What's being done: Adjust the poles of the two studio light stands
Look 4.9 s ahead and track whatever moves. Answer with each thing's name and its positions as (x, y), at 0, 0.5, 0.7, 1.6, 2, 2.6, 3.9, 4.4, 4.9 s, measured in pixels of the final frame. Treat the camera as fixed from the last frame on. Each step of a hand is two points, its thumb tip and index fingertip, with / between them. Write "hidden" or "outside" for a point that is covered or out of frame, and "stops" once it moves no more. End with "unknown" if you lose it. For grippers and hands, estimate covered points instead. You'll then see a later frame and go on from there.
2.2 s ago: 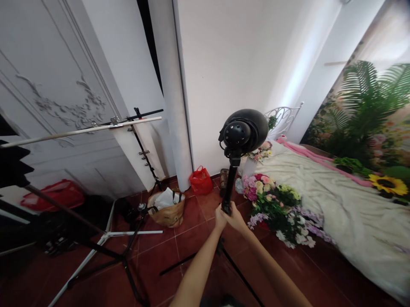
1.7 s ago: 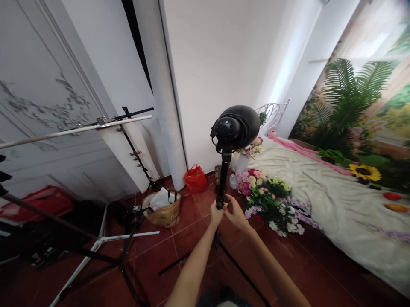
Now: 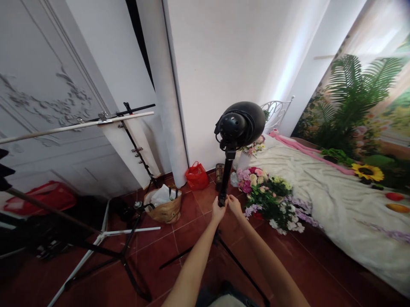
black light stand with rounded lamp head: (225, 177) (225, 179) (226, 179) (225, 180) (224, 181) (226, 181) outside hidden hidden

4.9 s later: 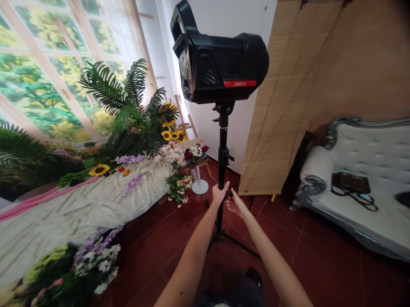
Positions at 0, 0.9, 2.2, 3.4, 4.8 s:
black light stand with red-striped ZHEYU lamp: (222, 162) (222, 163) (221, 180) (221, 169) (221, 179)
right hand: (232, 190)/(229, 199) (228, 189)/(229, 196) (236, 200)/(231, 194) (220, 162)/(222, 156) (234, 194)/(233, 190)

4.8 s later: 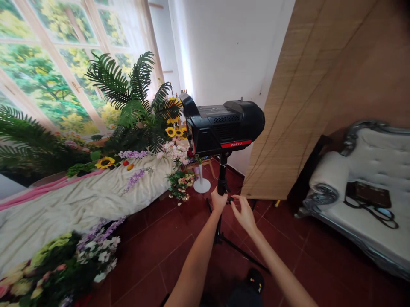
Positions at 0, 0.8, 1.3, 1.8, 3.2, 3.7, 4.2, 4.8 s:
black light stand with red-striped ZHEYU lamp: (222, 182) (221, 180) (221, 182) (221, 179) (224, 192) (224, 192) (224, 192) hidden
left hand: (225, 194)/(225, 188) (225, 194)/(226, 189) (225, 193)/(225, 189) (225, 193)/(225, 189) outside unknown
right hand: (234, 202)/(233, 198) (230, 204)/(231, 200) (230, 197)/(233, 206) (231, 204)/(231, 199) (232, 204)/(234, 204) unknown

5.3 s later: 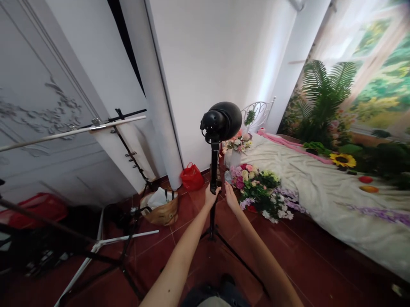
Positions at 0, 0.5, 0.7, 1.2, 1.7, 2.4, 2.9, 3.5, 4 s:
right hand: (227, 186)/(225, 182) (220, 190)/(216, 189) (220, 191)/(216, 192) (216, 190)/(216, 196) (215, 190)/(214, 195) (217, 194)/(217, 192) (221, 195)/(215, 191) (222, 203)/(221, 192) (207, 188)/(210, 185)

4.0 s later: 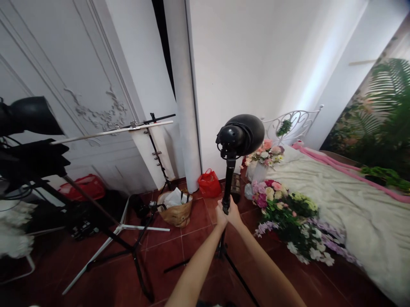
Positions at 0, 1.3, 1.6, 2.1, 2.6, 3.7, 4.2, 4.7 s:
black light stand with rounded lamp head: (228, 186) (227, 173) (229, 175) stops
right hand: (220, 203)/(223, 199) (224, 180)/(229, 171) (238, 215)/(232, 209) (232, 215)/(230, 207) (234, 207)/(234, 207) (233, 209)/(231, 209) unknown

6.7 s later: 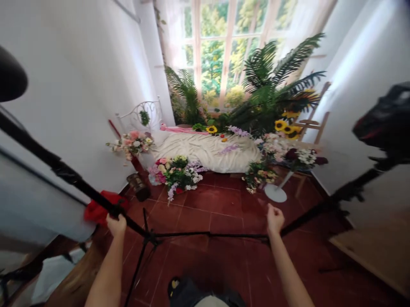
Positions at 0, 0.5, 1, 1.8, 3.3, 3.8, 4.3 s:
black light stand with rounded lamp head: (86, 189) (184, 231) hidden hidden hidden hidden hidden
black light stand with red-striped ZHEYU lamp: (336, 199) (336, 199) (343, 187) (346, 184) (348, 183) (357, 179) (355, 180)

